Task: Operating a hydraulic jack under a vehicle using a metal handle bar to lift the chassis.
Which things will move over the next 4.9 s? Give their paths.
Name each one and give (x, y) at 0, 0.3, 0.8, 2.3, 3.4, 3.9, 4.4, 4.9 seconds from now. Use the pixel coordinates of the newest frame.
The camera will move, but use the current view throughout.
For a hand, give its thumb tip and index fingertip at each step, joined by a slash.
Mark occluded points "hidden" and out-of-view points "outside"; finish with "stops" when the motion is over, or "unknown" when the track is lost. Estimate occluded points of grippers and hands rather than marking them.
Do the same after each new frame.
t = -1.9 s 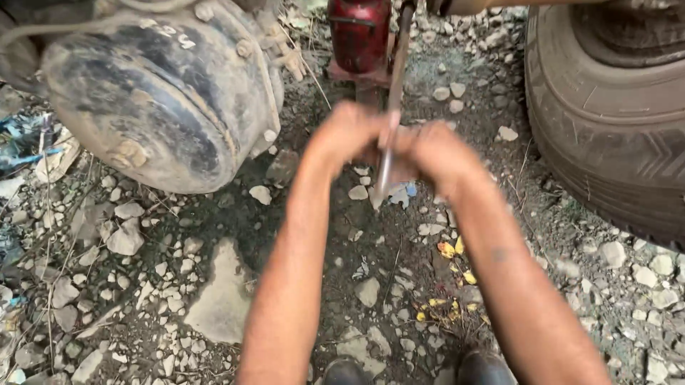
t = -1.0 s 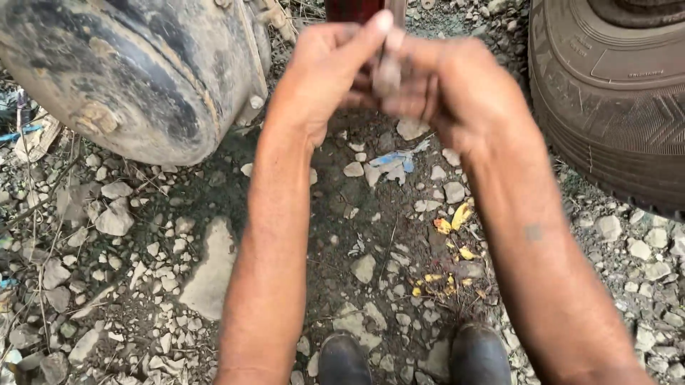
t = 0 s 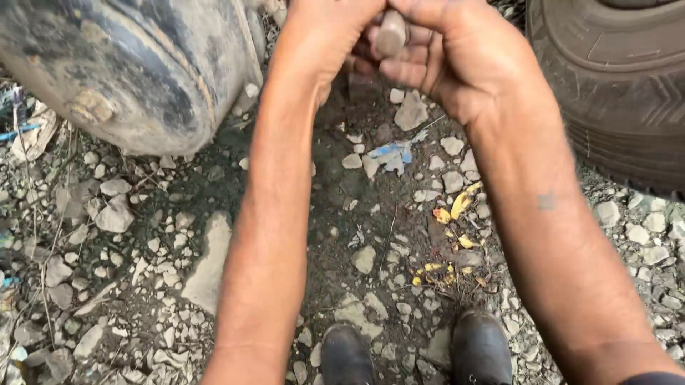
long metal jack handle bar: (393, 24) (381, 70) (388, 54) (386, 41) (379, 55) outside (377, 40) (373, 51)
left hand: outside/(385, 22) (374, 156)/(364, 148) (389, 118)/(376, 128) (380, 148)/(371, 151) (373, 154)/(362, 150) outside/(385, 30) (374, 120)/(357, 116) outside
right hand: (395, 16)/(376, 33) (365, 167)/(367, 162) (373, 141)/(366, 145) (369, 169)/(372, 161) (363, 164)/(370, 166) (389, 2)/(376, 28) (359, 158)/(366, 155) (353, 157)/(360, 155)

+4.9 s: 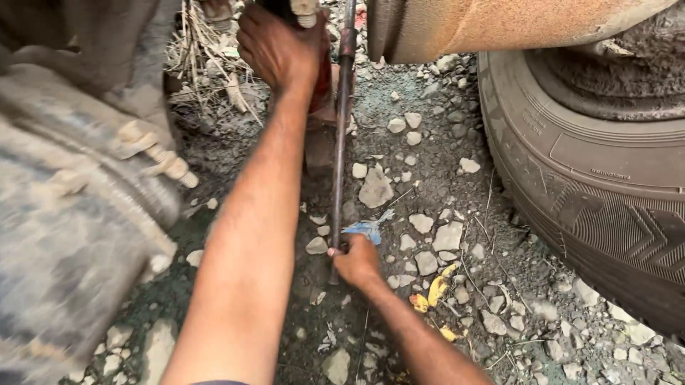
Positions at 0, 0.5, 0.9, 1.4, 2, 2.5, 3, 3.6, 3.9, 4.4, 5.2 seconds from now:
long metal jack handle bar: (341, 134) (337, 137) (340, 136) (335, 120) (317, 142) (336, 124) (297, 133) (331, 148) (298, 152) (332, 136) (328, 141)
left hand: (318, 16)/(248, 2) (255, 48)/(203, 60) (275, 38)/(224, 36) (300, 211)/(276, 197) unknown
right hand: (329, 249)/(336, 244) (328, 249)/(334, 244) (328, 250)/(334, 245) (330, 247)/(333, 240) (302, 213)/(294, 233) (320, 252)/(334, 244) (288, 188)/(278, 204) (317, 259)/(323, 254) (291, 211)/(288, 226) (323, 256)/(336, 243) (334, 266)/(334, 248)

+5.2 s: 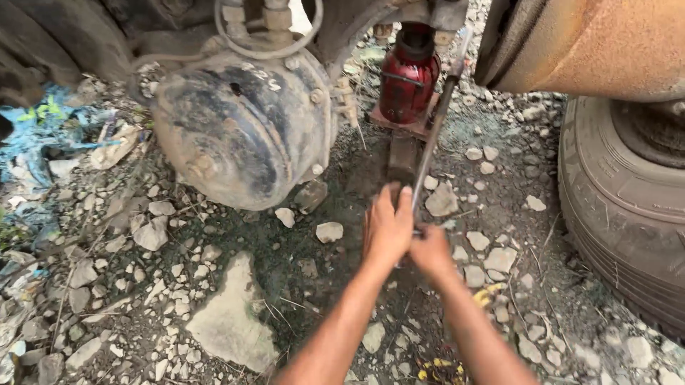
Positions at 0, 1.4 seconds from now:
left hand: (409, 194)/(395, 186) (412, 231)/(404, 234)
right hand: (410, 237)/(410, 226) (403, 238)/(406, 240)

